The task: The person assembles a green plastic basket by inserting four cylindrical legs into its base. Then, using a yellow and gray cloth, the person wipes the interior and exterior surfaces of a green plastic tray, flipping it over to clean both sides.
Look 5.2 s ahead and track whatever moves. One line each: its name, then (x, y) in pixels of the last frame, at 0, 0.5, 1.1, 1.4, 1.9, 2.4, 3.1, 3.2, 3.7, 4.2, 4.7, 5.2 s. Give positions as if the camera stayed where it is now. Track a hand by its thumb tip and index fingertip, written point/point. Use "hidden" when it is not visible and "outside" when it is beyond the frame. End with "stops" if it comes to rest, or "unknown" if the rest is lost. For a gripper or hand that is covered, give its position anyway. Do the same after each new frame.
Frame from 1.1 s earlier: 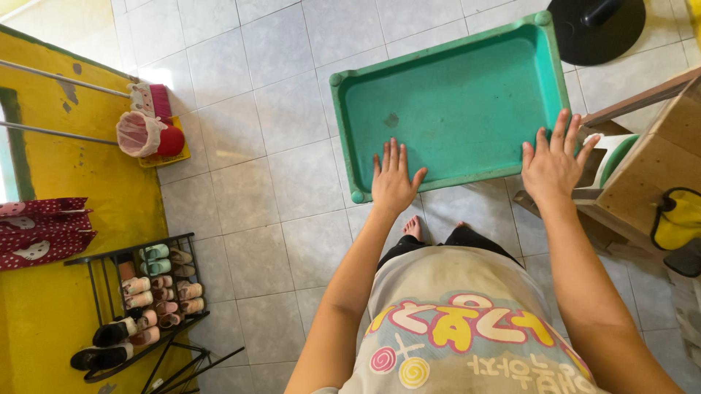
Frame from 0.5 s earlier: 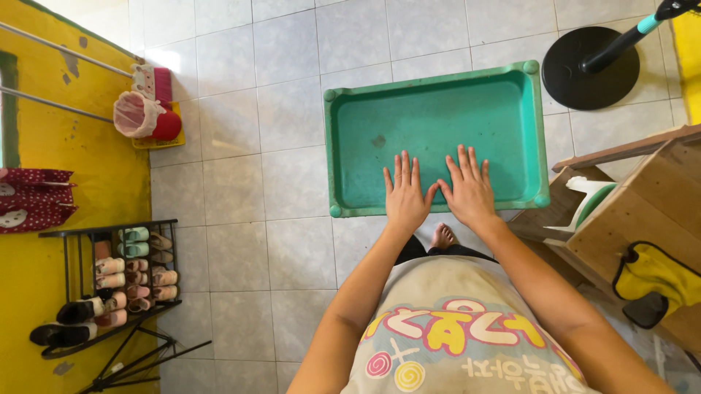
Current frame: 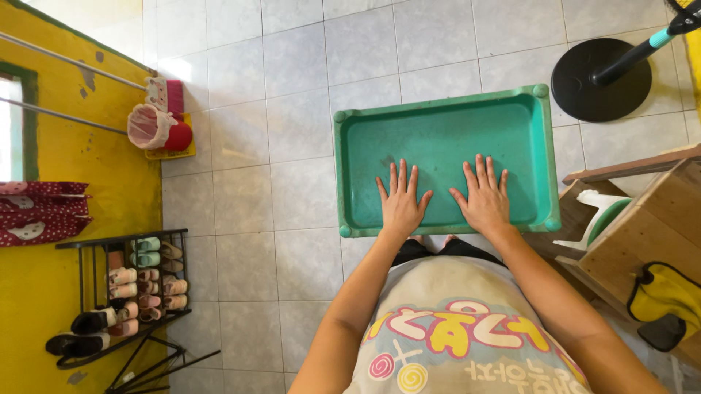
right hand: (451, 190)/(467, 161) (449, 187)/(464, 157) (450, 188)/(464, 159) (450, 188)/(464, 159) (521, 170)/(471, 165) (520, 177)/(471, 170) (514, 178)/(471, 172) stops

